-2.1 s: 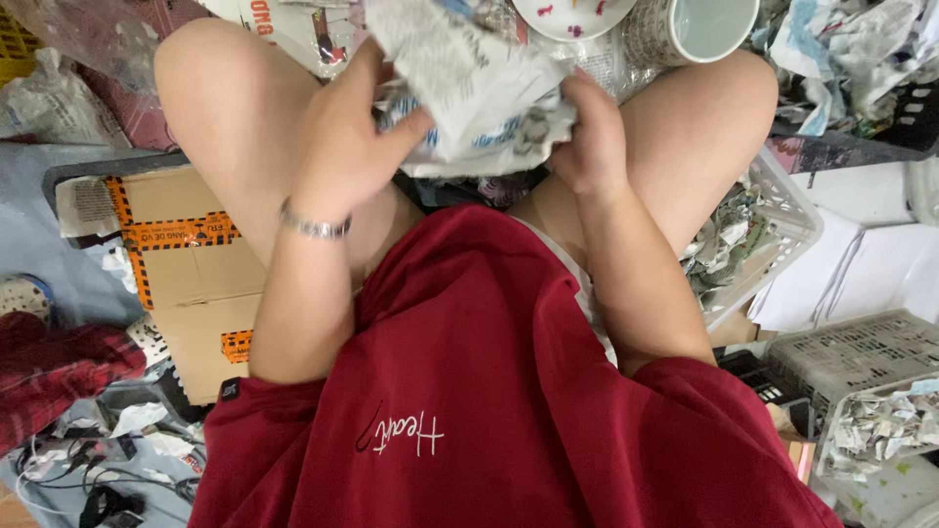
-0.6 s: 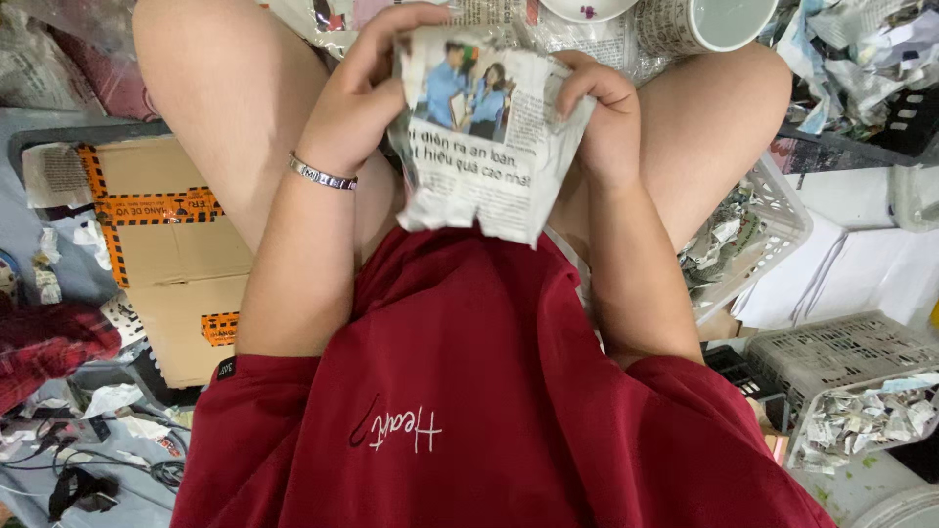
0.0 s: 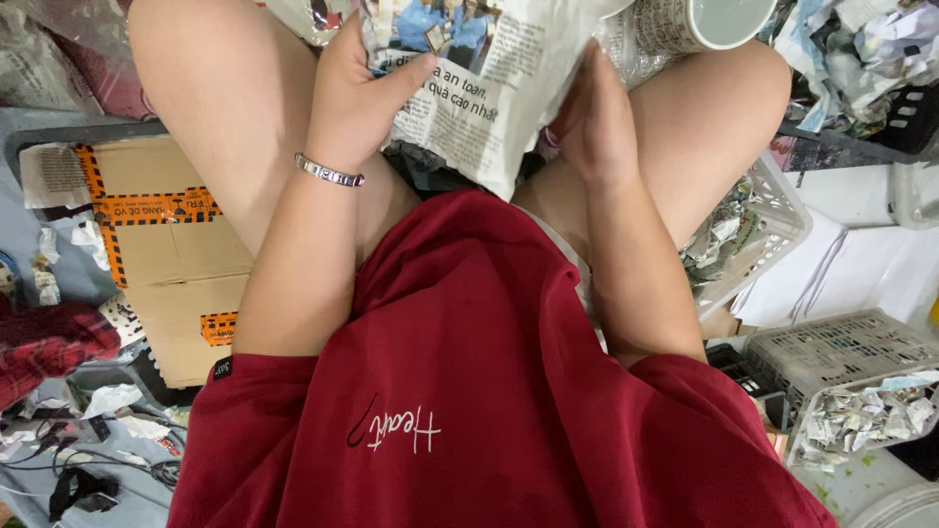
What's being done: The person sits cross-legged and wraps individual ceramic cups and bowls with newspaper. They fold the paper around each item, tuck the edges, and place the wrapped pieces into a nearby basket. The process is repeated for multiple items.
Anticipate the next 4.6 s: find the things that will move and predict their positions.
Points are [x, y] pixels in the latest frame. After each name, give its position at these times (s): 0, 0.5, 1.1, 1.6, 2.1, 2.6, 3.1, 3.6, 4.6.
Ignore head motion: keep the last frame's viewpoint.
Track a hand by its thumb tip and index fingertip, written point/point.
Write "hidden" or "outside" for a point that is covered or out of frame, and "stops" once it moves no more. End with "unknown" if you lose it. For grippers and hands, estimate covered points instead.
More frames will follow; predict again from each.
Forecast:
newspaper piece with red headline and blue stripe: [469, 85] [470, 78] [474, 114] [448, 101] [468, 148] [458, 109] [462, 90] [457, 105] [469, 102]
left hand: [434, 64]/[419, 16] [427, 50]/[413, 45] [399, 80]/[406, 75] [407, 69]/[405, 26] [443, 105]/[460, 60] [444, 86]/[437, 16] [445, 95]/[438, 19] [464, 160]/[466, 44] [466, 127]/[458, 79]
right hand: [592, 50]/[564, 22] [535, 77]/[522, 66] [554, 101]/[550, 100] [532, 162]/[501, 121] [481, 171]/[482, 155] [480, 165]/[467, 142] [486, 131]/[483, 104] [484, 141]/[464, 121] [508, 96]/[501, 84]

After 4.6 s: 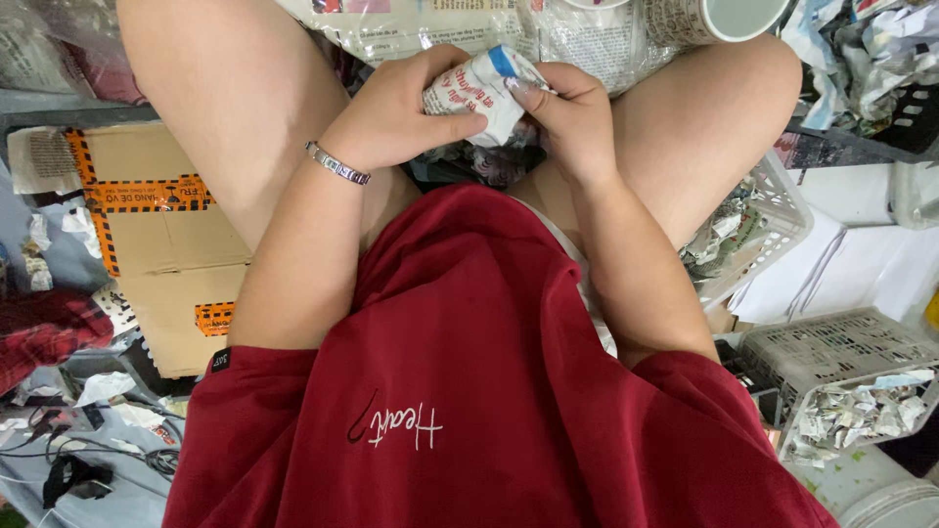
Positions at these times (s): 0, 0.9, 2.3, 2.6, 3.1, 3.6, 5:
newspaper piece with red headline and blue stripe: [481, 94] [490, 129] [488, 99] [426, 2] outside outside outside
left hand: [478, 120]/[470, 70] [464, 122]/[467, 98] [475, 84]/[459, 72] [404, 27]/[403, 17] outside outside [348, 35]/outside
right hand: [521, 89]/[514, 76] [518, 119]/[513, 120] [505, 102]/[502, 88] [520, 53]/[523, 1] outside outside [373, 62]/outside

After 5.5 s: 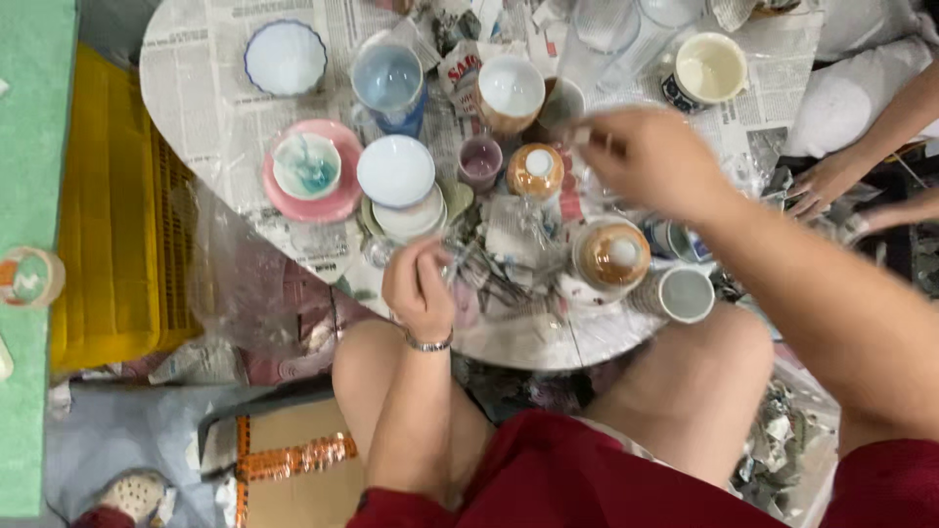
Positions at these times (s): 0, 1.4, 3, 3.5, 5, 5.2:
crumpled newspaper bundle: hidden outside outside [529, 355] [522, 382] [516, 385]
left hand: [432, 262]/[442, 251] [484, 250]/[488, 244] [462, 257]/[475, 224] [479, 337]/[517, 314] [480, 345]/[515, 341] [489, 348]/[515, 340]
right hand: [583, 165]/[573, 139] outside [600, 52]/[592, 45] [567, 399]/[573, 359] [542, 410]/[559, 450] [546, 415]/[553, 469]

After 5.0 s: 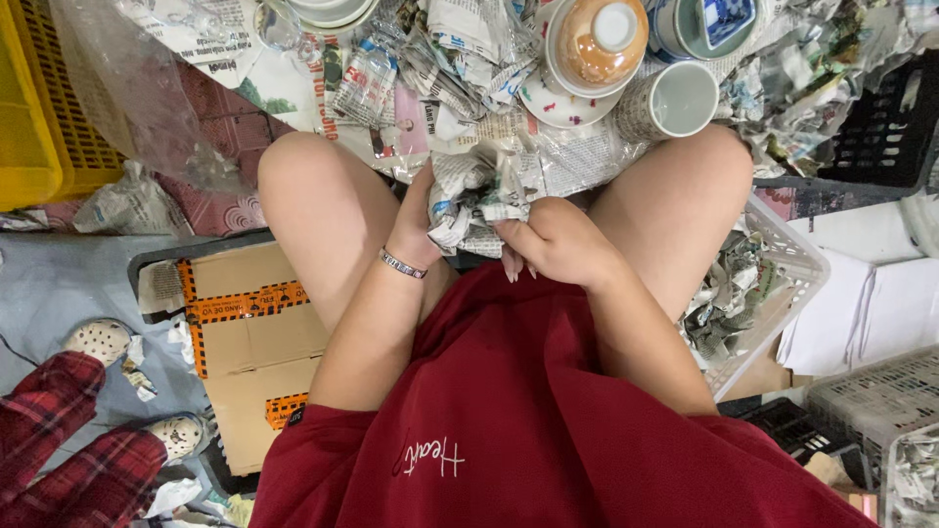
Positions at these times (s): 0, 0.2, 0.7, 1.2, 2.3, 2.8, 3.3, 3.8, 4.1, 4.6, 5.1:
crumpled newspaper bundle: [478, 199] [471, 203] [470, 191] [467, 194] [486, 168] [478, 192] [468, 182] [483, 205] [503, 197] [487, 203] [489, 200]
left hand: [431, 161]/[473, 157] [442, 166]/[474, 157] [421, 170]/[452, 138] [440, 180]/[456, 147] [412, 159]/[430, 135] [417, 175]/[447, 142] [427, 181]/[442, 139] [442, 160]/[477, 145] [455, 162]/[482, 136] [427, 152]/[469, 145] [430, 153]/[473, 145]
right hand: [497, 223]/[515, 270] [501, 224]/[507, 287] [504, 214]/[502, 183] [488, 213]/[481, 196] [629, 123]/[632, 103] [552, 144]/[557, 140] [495, 203]/[516, 160] [523, 193]/[537, 183] [535, 173]/[551, 169] [535, 190]/[537, 174] [509, 223]/[509, 183]

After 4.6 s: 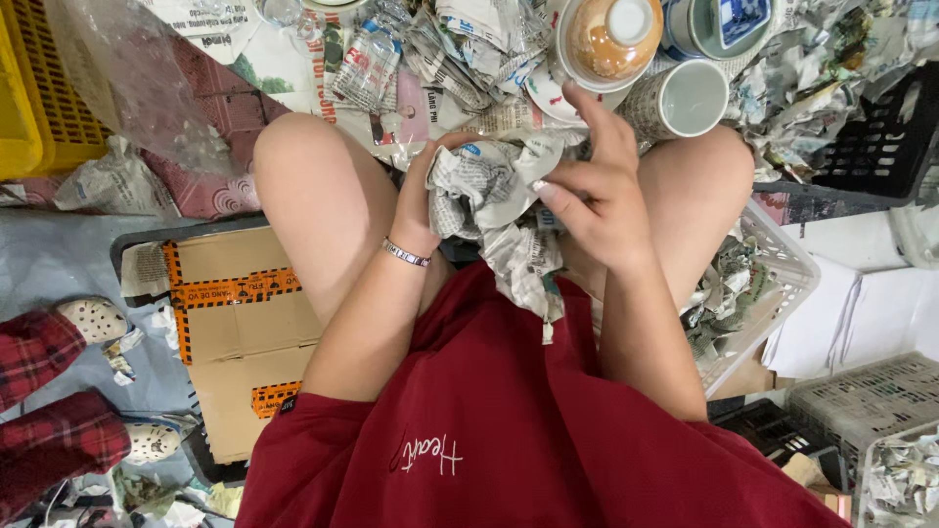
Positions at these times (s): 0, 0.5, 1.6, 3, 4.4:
crumpled newspaper bundle: [491, 198] [494, 195] [508, 180] [503, 176] [512, 177]
left hand: [432, 142]/[476, 137] [435, 143]/[479, 137] [447, 164]/[484, 138] [449, 152]/[492, 153] [458, 159]/[480, 155]
right hand: [544, 188]/[546, 171] [515, 220]/[516, 179] [562, 170]/[579, 151] [569, 156]/[556, 126] [525, 154]/[530, 167]

